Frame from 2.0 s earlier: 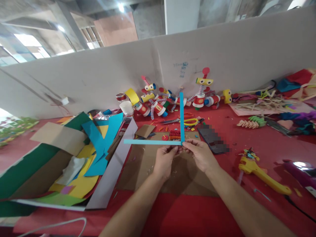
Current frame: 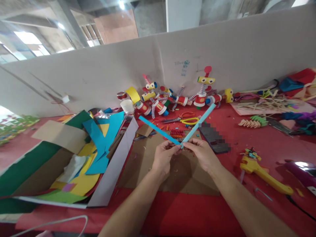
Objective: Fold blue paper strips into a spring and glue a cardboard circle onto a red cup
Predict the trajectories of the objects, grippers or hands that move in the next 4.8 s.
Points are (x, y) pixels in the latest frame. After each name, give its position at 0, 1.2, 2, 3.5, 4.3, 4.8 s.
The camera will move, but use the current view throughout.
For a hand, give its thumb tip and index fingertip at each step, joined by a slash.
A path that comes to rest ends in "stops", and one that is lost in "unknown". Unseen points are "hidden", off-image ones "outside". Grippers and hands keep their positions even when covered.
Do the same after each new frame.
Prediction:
right hand: (183, 143)/(184, 146) (181, 143)/(179, 143) (181, 144)/(182, 145) (182, 143)/(181, 143) (179, 144)/(177, 142) (182, 142)/(179, 142)

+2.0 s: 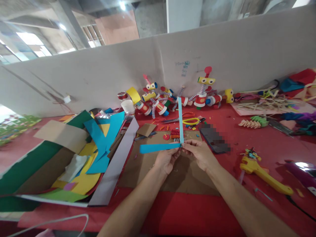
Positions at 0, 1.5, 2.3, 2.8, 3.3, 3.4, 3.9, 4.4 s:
left hand: (180, 146)/(177, 144) (178, 143)/(177, 142) (179, 144)/(175, 143) (184, 146)/(184, 141) (185, 149)/(185, 143) (186, 150)/(185, 145) (184, 149)/(182, 144) (184, 147)/(183, 145)
right hand: (181, 144)/(182, 145) (182, 143)/(181, 143) (179, 144)/(177, 142) (182, 141)/(179, 142) (181, 144)/(179, 146) (181, 145)/(180, 147) (182, 145)/(182, 149) (182, 145)/(181, 147)

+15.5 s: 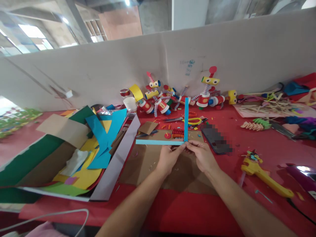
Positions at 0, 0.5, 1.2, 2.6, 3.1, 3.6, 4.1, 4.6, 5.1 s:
left hand: (186, 145)/(186, 141) (183, 143)/(184, 140) (185, 145)/(184, 141) (180, 141)/(179, 140) (181, 141)/(181, 143) (182, 141)/(183, 143) (181, 141)/(181, 142) (183, 143)/(182, 142) (187, 147)/(184, 142)

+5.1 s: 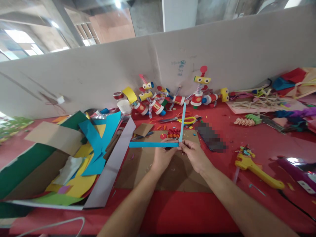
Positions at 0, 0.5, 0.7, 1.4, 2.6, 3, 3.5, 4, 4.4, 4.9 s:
left hand: (181, 147)/(179, 142) (178, 146)/(178, 145) (180, 147)/(179, 139) (180, 147)/(180, 141) (178, 148)/(181, 144) (182, 149)/(184, 145) (180, 148)/(182, 145) (176, 141)/(179, 142) stops
right hand: (178, 142)/(178, 147) (177, 144)/(176, 147) (178, 143)/(176, 147) (179, 142)/(178, 142) (178, 144)/(180, 150) (178, 143)/(180, 146) (179, 144)/(179, 147) (178, 142)/(175, 140) (180, 140)/(180, 136) (177, 142)/(177, 138)

